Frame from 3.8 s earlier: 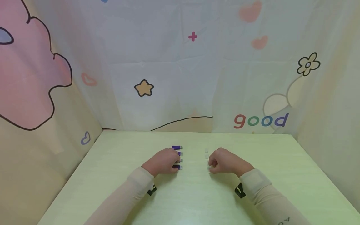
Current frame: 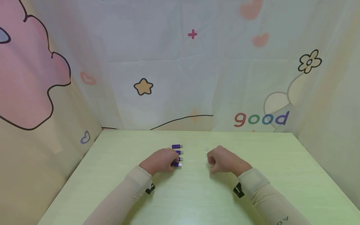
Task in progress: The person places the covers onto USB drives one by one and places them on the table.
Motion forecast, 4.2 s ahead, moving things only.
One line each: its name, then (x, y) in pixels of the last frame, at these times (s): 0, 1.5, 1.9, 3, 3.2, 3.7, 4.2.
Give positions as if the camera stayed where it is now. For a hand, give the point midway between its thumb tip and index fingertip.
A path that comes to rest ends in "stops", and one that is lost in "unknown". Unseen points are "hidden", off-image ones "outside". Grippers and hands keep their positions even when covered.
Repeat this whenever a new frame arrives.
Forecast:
purple USB drive: (176, 164) (181, 163) (182, 164) (186, 164) stops
left hand: (174, 163) (182, 164) (183, 164) (187, 163) stops
right hand: (210, 163) (203, 162) (201, 162) (197, 162) stops

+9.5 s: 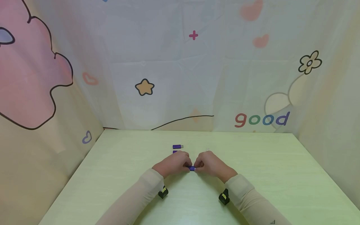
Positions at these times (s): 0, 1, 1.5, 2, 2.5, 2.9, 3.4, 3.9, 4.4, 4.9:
left hand: (191, 167) (185, 159) (179, 156) (179, 156) (178, 158) (178, 158) (178, 159) (177, 158) (181, 157) (182, 156)
right hand: (195, 166) (201, 159) (207, 158) (209, 159) (210, 159) (210, 159) (210, 161) (208, 161) (209, 159) (204, 158)

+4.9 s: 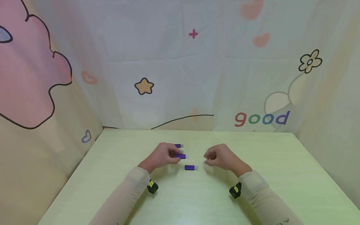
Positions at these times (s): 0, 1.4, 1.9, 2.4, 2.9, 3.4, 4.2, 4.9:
purple USB drive: (181, 156) (187, 158) (188, 158) stops
clear USB cap: (205, 159) (198, 158) stops
left hand: (182, 155) (188, 156) (188, 157) stops
right hand: (204, 158) (198, 157) (197, 157) stops

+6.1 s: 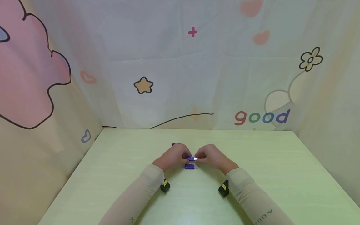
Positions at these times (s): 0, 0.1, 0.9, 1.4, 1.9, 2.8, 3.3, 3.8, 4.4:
left hand: (191, 158) (191, 158) (191, 159) (190, 158) (187, 150) (180, 148) (179, 150) stops
right hand: (195, 158) (195, 158) (195, 158) (195, 159) (198, 151) (207, 150) (206, 151) stops

